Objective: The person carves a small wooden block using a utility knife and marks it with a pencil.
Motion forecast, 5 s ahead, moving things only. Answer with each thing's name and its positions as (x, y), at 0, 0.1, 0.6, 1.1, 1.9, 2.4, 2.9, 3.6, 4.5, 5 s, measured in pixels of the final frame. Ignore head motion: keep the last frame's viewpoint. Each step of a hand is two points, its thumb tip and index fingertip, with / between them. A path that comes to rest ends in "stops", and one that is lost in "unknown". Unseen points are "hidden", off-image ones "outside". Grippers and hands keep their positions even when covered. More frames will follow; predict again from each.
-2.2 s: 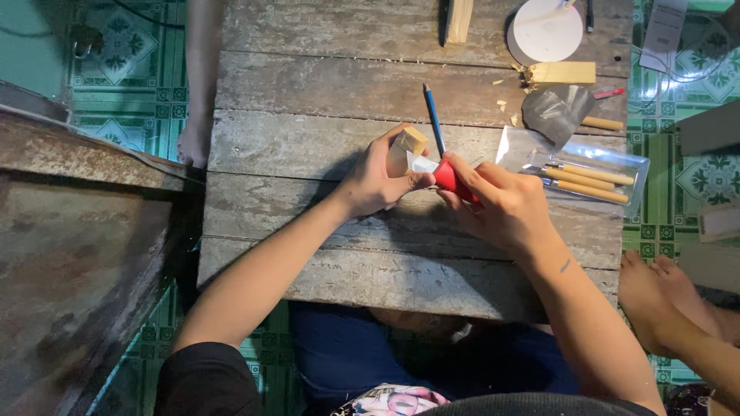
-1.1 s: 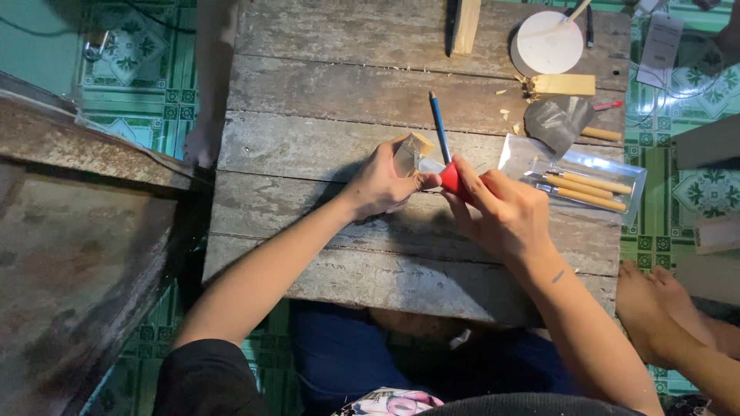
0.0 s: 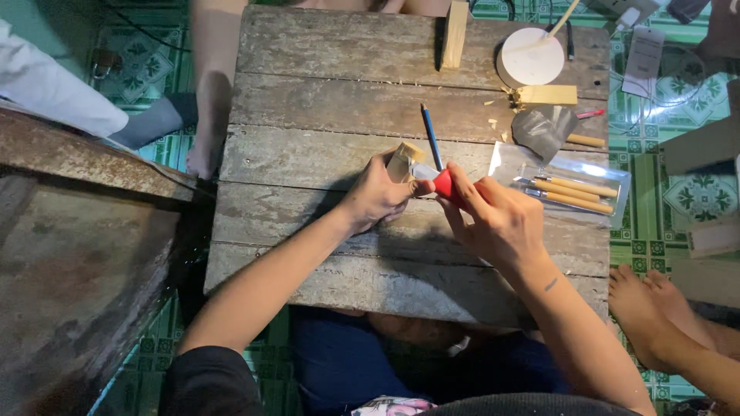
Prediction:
left hand: (435, 182)/(417, 180) (437, 181)/(417, 180) (438, 182)/(410, 182) (436, 185)/(432, 165) (436, 189)/(433, 165) (439, 188)/(435, 166) (438, 180)/(432, 159) (436, 177)/(426, 163) (434, 183)/(420, 160) (435, 189)/(427, 169)

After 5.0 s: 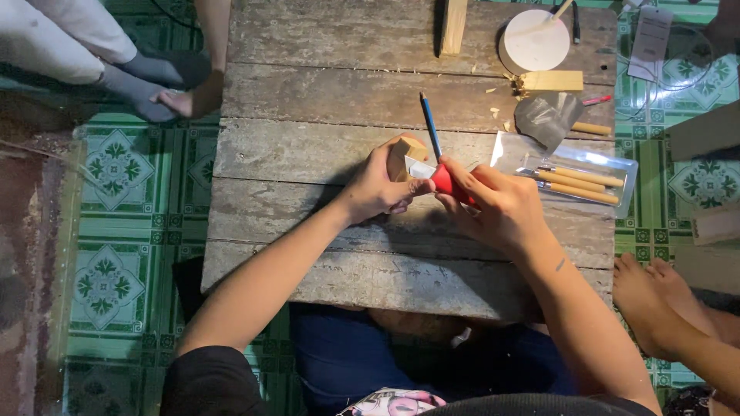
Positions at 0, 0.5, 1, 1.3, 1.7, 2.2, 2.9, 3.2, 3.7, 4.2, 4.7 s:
red-handled utility knife: (447, 181) (447, 181) (447, 180) (448, 180) (460, 164) (453, 179) (451, 176) (451, 173) (451, 172) (457, 164) (446, 176)
left hand: (435, 182)/(426, 160) (435, 178)/(427, 167) (433, 175)/(422, 164) (434, 167)/(422, 163) (432, 165)/(414, 167) (439, 178)/(423, 160) (434, 169)/(418, 146) (435, 167)/(410, 149) (436, 164)/(406, 158) (437, 162)/(409, 152) (435, 168)/(418, 153)
right hand: (448, 194)/(441, 162) (448, 196)/(443, 164) (450, 194)/(443, 164) (453, 192)/(446, 161) (462, 178)/(462, 144) (453, 190)/(449, 161) (456, 190)/(447, 159) (456, 189)/(449, 157) (454, 186)/(450, 155) (458, 180)/(457, 147) (449, 188)/(443, 156)

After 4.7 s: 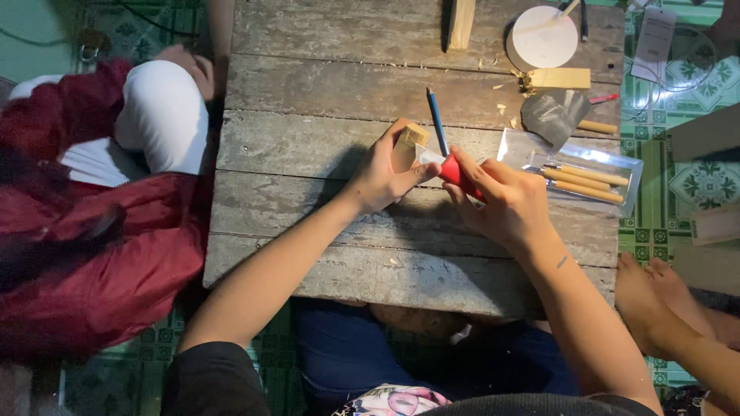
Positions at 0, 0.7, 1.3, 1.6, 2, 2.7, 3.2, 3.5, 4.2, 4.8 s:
red-handled utility knife: (453, 172) (457, 167) (458, 166) (456, 167) (455, 167) (457, 166) (458, 166) (456, 169) (456, 167) (469, 157)
left hand: (442, 164)/(425, 148) (438, 157)/(409, 151) (444, 161)/(423, 139) (441, 160)/(428, 133) (440, 159)/(421, 139) (444, 153)/(415, 149) (440, 156)/(423, 136) (443, 161)/(428, 136) (442, 156)/(419, 139) (450, 162)/(423, 147)
right hand: (456, 184)/(450, 152) (457, 180)/(457, 148) (456, 178)/(456, 148) (459, 181)/(453, 151) (459, 181)/(451, 149) (459, 180)/(458, 147) (459, 179)/(457, 149) (457, 184)/(453, 153) (456, 180)/(455, 151) (466, 171)/(471, 135)

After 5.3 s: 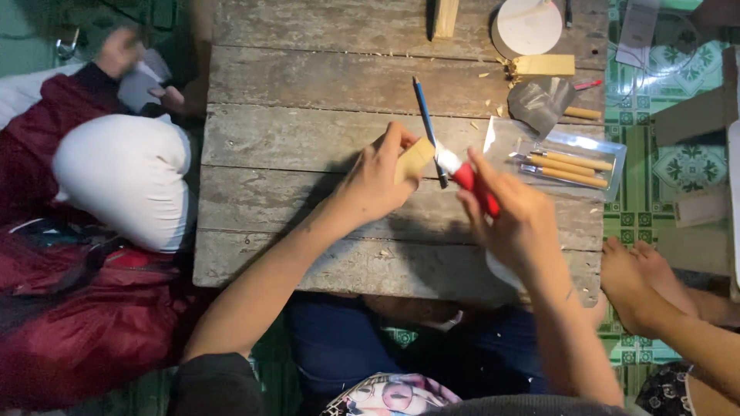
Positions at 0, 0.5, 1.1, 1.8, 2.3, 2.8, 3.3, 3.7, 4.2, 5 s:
small wooden block: (412, 162) (394, 209) stops
red-handled utility knife: (467, 179) (426, 238) (428, 232) (428, 229) (427, 227) (455, 231) (426, 228) (429, 231) (429, 234) (471, 241)
left hand: (420, 180)/(413, 146) (396, 218)/(400, 187) (401, 220)/(399, 185) (402, 219)/(400, 183) (402, 219)/(399, 185) (406, 218)/(399, 187) (401, 219)/(401, 186) (401, 220)/(399, 187) (398, 217)/(400, 187) (405, 221)/(402, 190)
right hand: (464, 194)/(467, 151) (428, 252)/(430, 222) (430, 246)/(431, 216) (428, 243)/(429, 213) (428, 241)/(429, 211) (450, 244)/(459, 213) (425, 242)/(431, 211) (429, 246)/(435, 215) (426, 249)/(433, 216) (466, 252)/(478, 222)

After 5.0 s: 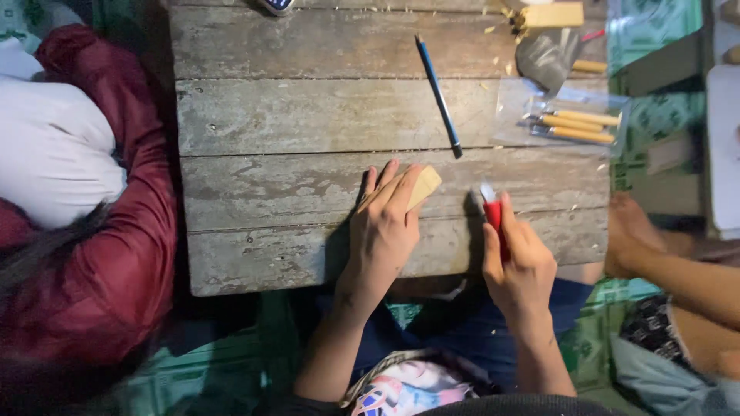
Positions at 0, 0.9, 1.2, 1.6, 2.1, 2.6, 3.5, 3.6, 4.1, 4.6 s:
small wooden block: (415, 192) (414, 195) (416, 195) (414, 193) (415, 192) (417, 187) (416, 188) (412, 189) (409, 125) (406, 68)
red-handled utility knife: (494, 215) (455, 212) (456, 215) (497, 226) (468, 220) (468, 211) (505, 188) (498, 202) (476, 144) (463, 73)
left hand: (424, 201)/(420, 167) (420, 202)/(423, 169) (422, 203)/(424, 170) (422, 203)/(417, 171) (412, 210)/(427, 172) (408, 191)/(430, 169) (428, 198)/(425, 173) (425, 201)/(422, 173) (422, 144)/(406, 102) (420, 75)/(402, 40)
right hand: (489, 227)/(501, 195) (455, 227)/(458, 195) (453, 231)/(459, 198) (494, 237)/(502, 206) (474, 230)/(468, 203) (476, 221)/(468, 197) (504, 202)/(509, 168) (495, 214)/(499, 178) (475, 160)/(476, 118) (465, 90)/(467, 47)

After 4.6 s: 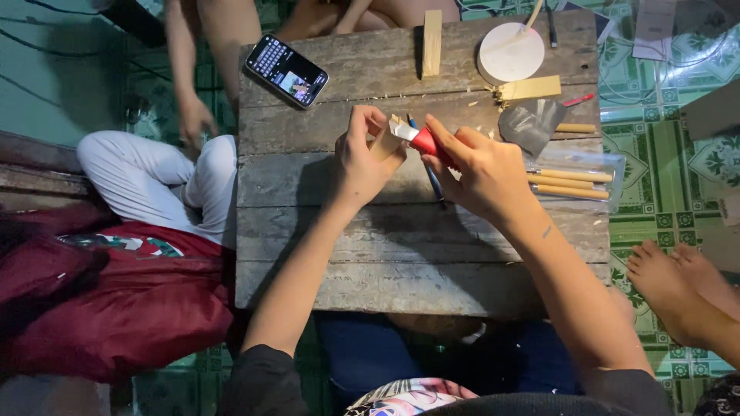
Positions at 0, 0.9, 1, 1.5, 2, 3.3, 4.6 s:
red-handled utility knife: (427, 143) (429, 157) stops
left hand: (400, 144)/(380, 121) (411, 151)/(413, 121) (406, 146)/(412, 119) (415, 153)/(413, 116) (415, 153)/(413, 122) (417, 144)/(412, 125) (418, 147)/(408, 126)
right hand: (431, 156)/(426, 124) (438, 169)/(426, 138) stops

